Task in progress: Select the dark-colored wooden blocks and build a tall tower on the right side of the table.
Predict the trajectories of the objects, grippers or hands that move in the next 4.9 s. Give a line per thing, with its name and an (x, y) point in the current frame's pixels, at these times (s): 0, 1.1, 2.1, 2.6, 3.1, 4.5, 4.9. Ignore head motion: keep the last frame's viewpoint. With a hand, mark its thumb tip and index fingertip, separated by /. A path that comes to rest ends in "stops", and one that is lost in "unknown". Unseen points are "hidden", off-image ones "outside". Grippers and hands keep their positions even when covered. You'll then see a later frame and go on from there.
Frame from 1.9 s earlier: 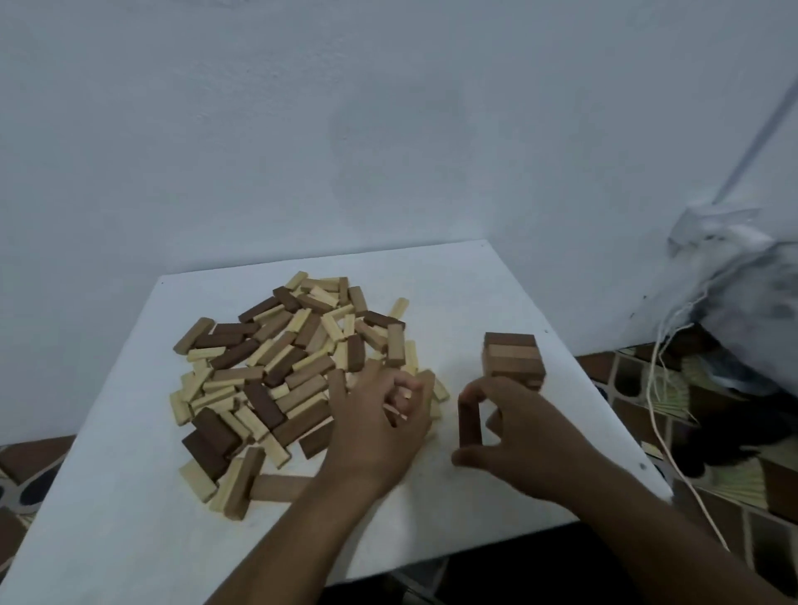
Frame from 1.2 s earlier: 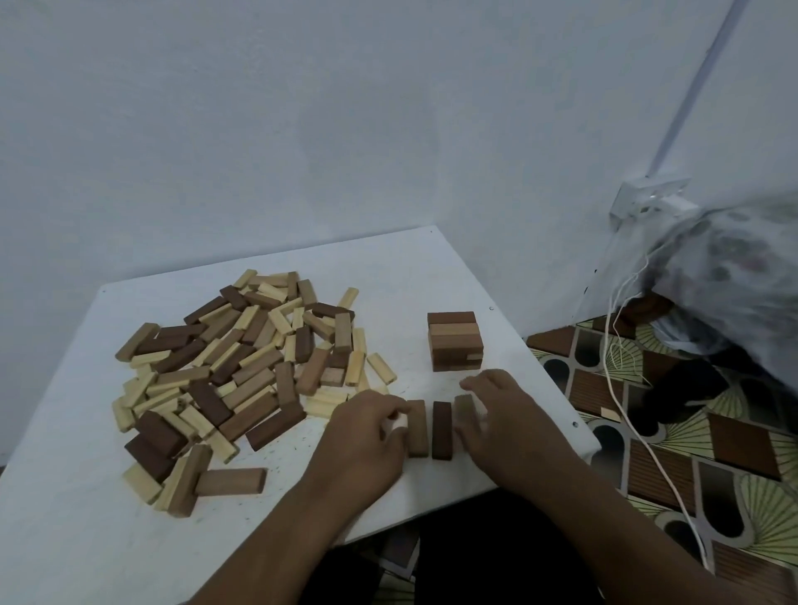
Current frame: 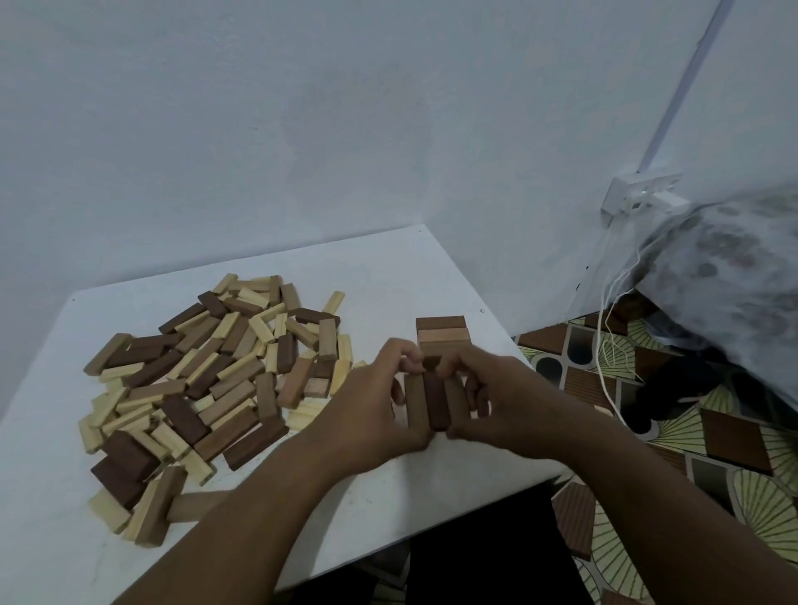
light brown wooden block: (416, 402) (426, 330) stops
dark brown wooden block: (435, 400) (444, 329) stops
tan wooden block: (456, 400) (461, 328) stops
dark brown wooden block: (286, 353) (286, 353) (284, 344) (258, 340) (231, 335) (408, 444) (409, 446)
light brown wooden block: (302, 332) (302, 332) (302, 332) (302, 332) (293, 328) (426, 437) (426, 437)
olive tan wooden block: (328, 338) (328, 338) (326, 334) hidden hidden (437, 417) (434, 416)
left hand: (430, 429)/(425, 365) (441, 351)/(437, 283) (290, 346)/(279, 324) (298, 335)/(273, 313) (235, 335)/(224, 319) (395, 444)/(412, 409) (394, 436)/(411, 401)
right hand: (449, 435)/(444, 383) (458, 359)/(446, 300) (317, 339)/(318, 314) (324, 299)/(329, 291) (293, 325)/(304, 327) (439, 421)/(434, 411) (439, 451)/(430, 424)

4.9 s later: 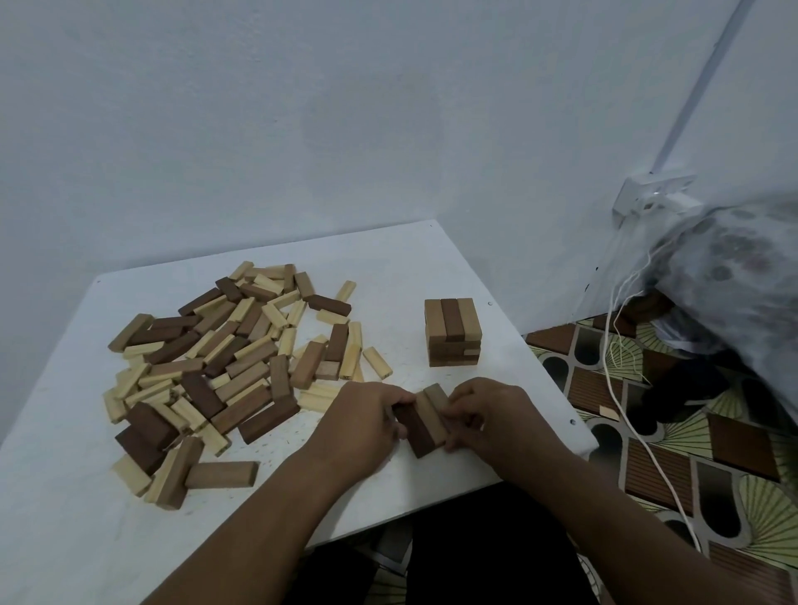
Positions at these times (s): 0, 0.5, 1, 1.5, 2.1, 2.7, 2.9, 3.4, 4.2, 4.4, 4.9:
dark brown wooden block: (415, 429) (413, 429) (418, 433) (427, 429) (460, 317) (455, 322) stops
light brown wooden block: (431, 420) (428, 418) (425, 418) (427, 410) (457, 302) (453, 309) stops
olive tan wooden block: (440, 402) (439, 401) (426, 401) (427, 394) (454, 290) (451, 297) stops
medium brown wooden block: (307, 364) (307, 364) (307, 364) (307, 364) (307, 364) (307, 364) (307, 364) (307, 364) (307, 364) (307, 364) (296, 350)
left hand: (401, 418)/(418, 386) (389, 417)/(413, 392) (405, 441)/(412, 404) (407, 444)/(414, 367) (444, 328)/(415, 269) (440, 336)/(413, 269) (427, 317)/(406, 270) (404, 287)/(429, 284) (427, 292)/(455, 295) (423, 292)/(461, 297) (366, 292)/(378, 278)
right hand: (443, 434)/(436, 409) (442, 423)/(434, 412) (425, 457)/(432, 412) (445, 450)/(450, 394) (478, 333)/(485, 282) (472, 342)/(483, 289) (484, 317)/(492, 292) (513, 283)/(472, 284) (500, 292)/(463, 284) (503, 282)/(464, 282) (461, 253)/(446, 250)

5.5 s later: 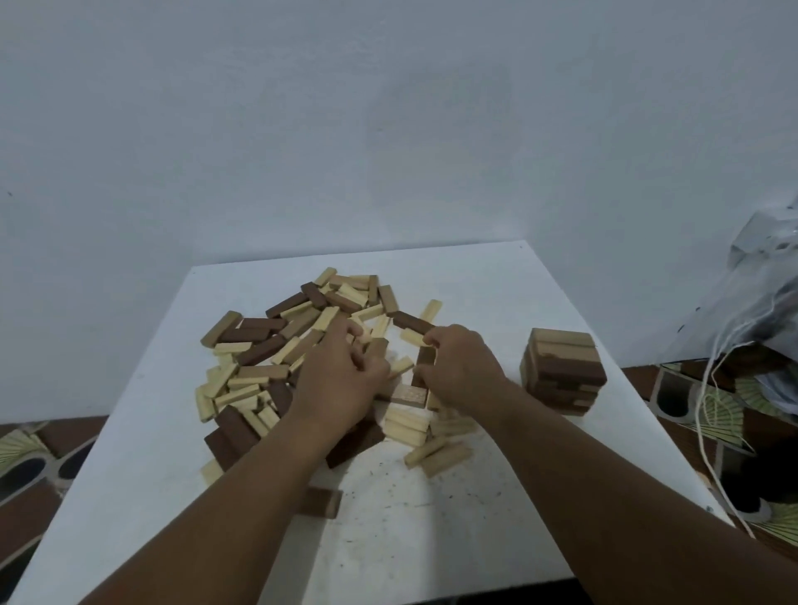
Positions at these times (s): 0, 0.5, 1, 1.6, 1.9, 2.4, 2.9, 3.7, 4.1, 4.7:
medium brown wooden block: (375, 353) (336, 326) (321, 336) (476, 429) (514, 445) (517, 469) (516, 469) (552, 344) stops
dark brown wooden block: (424, 365) (404, 340) (453, 388) (526, 457) (548, 474) (543, 474) (541, 474) (577, 345) stops
dark brown wooden block: (413, 323) (413, 323) (402, 322) (546, 439) (589, 448) (562, 473) (560, 474) (595, 346) stops
left hand: (383, 349)/(366, 337) (345, 316)/(328, 311) (326, 332)/(315, 320) (484, 428)/(477, 426) (528, 454)/(523, 452) (513, 481)/(530, 425) (533, 511)/(552, 424) (569, 371)/(568, 296) (564, 371)/(564, 295) (527, 370)/(527, 271)
right hand: (421, 363)/(427, 344) (404, 337)/(410, 315) (413, 324)/(410, 318) (512, 445)/(529, 431) (575, 457)/(587, 433) (557, 463)/(556, 424) (548, 510)/(544, 448) (585, 378)/(585, 293) (579, 381)/(576, 300) (560, 361)/(568, 278)

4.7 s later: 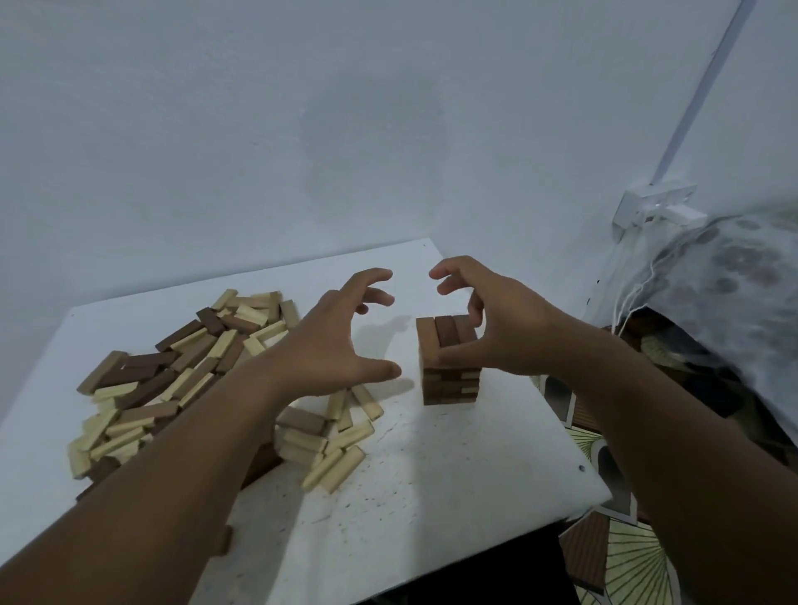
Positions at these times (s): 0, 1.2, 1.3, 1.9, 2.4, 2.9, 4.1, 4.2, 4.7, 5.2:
dark reddish brown wooden block: hidden (237, 455) (180, 467) (216, 452) (404, 459) (411, 462) (419, 482) (426, 480) (432, 484) (432, 486)
medium brown wooden block: (260, 421) (260, 421) (261, 424) (297, 409) (426, 465) stops
tan wooden block: (302, 420) (286, 366) (301, 371) (391, 403) (467, 430) (452, 448) (447, 448) (440, 444) (432, 443) (431, 444)
left hand: (401, 369)/(391, 273) (220, 459)/(220, 482) (179, 454)/(189, 479) (206, 460)/(199, 427) (390, 461)/(395, 440) (408, 470)/(415, 431) (430, 494)/(424, 460) (426, 488)/(417, 465) (411, 506)/(418, 429) (408, 500)/(415, 425)
right hand: (428, 356)/(430, 276) (278, 373)/(276, 357) (249, 401)/(264, 388) (295, 398)/(308, 409) (445, 445)/(453, 415) (445, 442)/(443, 423) (420, 513)/(432, 449) (428, 509)/(441, 454) (437, 507)/(448, 458) (446, 506)/(456, 442)

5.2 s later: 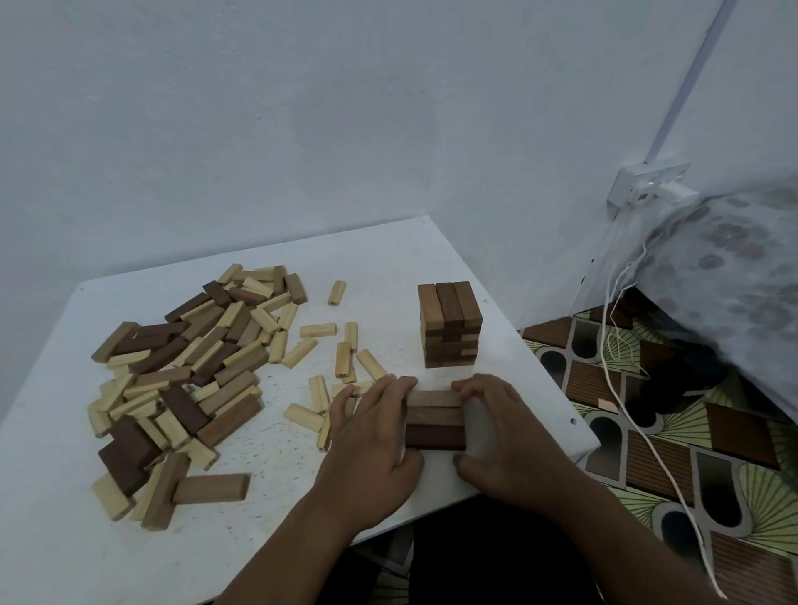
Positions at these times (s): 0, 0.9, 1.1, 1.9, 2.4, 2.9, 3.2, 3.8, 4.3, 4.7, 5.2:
dark reddish brown wooden block: (435, 437) (438, 416) (441, 393) (453, 301) stops
medium brown wooden block: (435, 417) (436, 397) (441, 371) (450, 285) (449, 291) stops
tan wooden block: (434, 399) (434, 381) (438, 355) (446, 273) (445, 279) stops
light brown wooden block: (165, 490) (165, 490) (165, 490) (165, 490) (165, 490) (165, 490) (165, 490) (169, 488) (162, 479) (171, 473) (268, 454)
reddish brown wooden block: (228, 420) (228, 420) (228, 420) (228, 420) (228, 420) (228, 420) (228, 420) (228, 420) (219, 428) (246, 433) (304, 470)
medium brown wooden block: (211, 488) (211, 488) (211, 488) (211, 488) (211, 488) (211, 488) (211, 488) (204, 494) (216, 411) (250, 441) (315, 471)
left hand: (413, 448)/(419, 381) (413, 428)/(403, 378) (416, 404)/(388, 341) (431, 314)/(407, 266) (435, 317)/(406, 262) (403, 343)/(388, 271) (324, 372)/(320, 324) (173, 507)/(161, 475) (117, 529)/(118, 470) (129, 520)/(135, 465) (257, 459)/(249, 446)
right hand: (448, 454)/(457, 395) (463, 426)/(467, 368) (464, 403)/(472, 339) (476, 310)/(482, 253) (473, 317)/(483, 257) (469, 310)/(497, 240) (366, 348)/(372, 277) (210, 513)/(197, 459) (232, 424)/(207, 430) (246, 427)/(240, 427) (281, 471)/(299, 458)

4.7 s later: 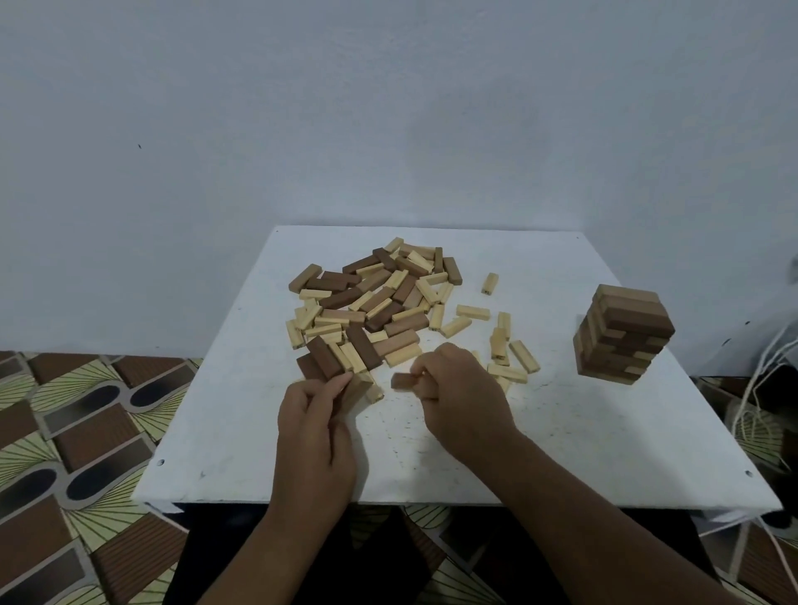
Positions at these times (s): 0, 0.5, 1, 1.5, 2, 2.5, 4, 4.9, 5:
light brown wooden block: (352, 393) (433, 404) (420, 416) (422, 430) (422, 438) (424, 442) (628, 292) stops
reddish brown wooden block: (407, 382) (452, 429) (455, 434) (449, 440) (443, 441) (446, 444) (666, 291) (674, 287) (674, 287)
medium brown wooden block: (426, 387) (480, 430) (480, 430) (471, 429) (465, 443) (467, 447) (684, 295) stops
left hand: (334, 415)/(347, 375) (439, 402)/(436, 389) (431, 429)/(433, 429) (441, 460)/(423, 432) (442, 472)/(422, 443) (446, 474)/(441, 415) (647, 314)/(646, 245) (634, 324)/(632, 232) (604, 309)/(613, 230)
right hand: (424, 374)/(416, 373) (450, 420)/(461, 416) (461, 436)/(474, 424) (468, 437)/(467, 434) (448, 477)/(450, 442) (448, 474)/(444, 422) (653, 318)/(667, 267) (650, 316)/(664, 245) (636, 296)/(647, 236)

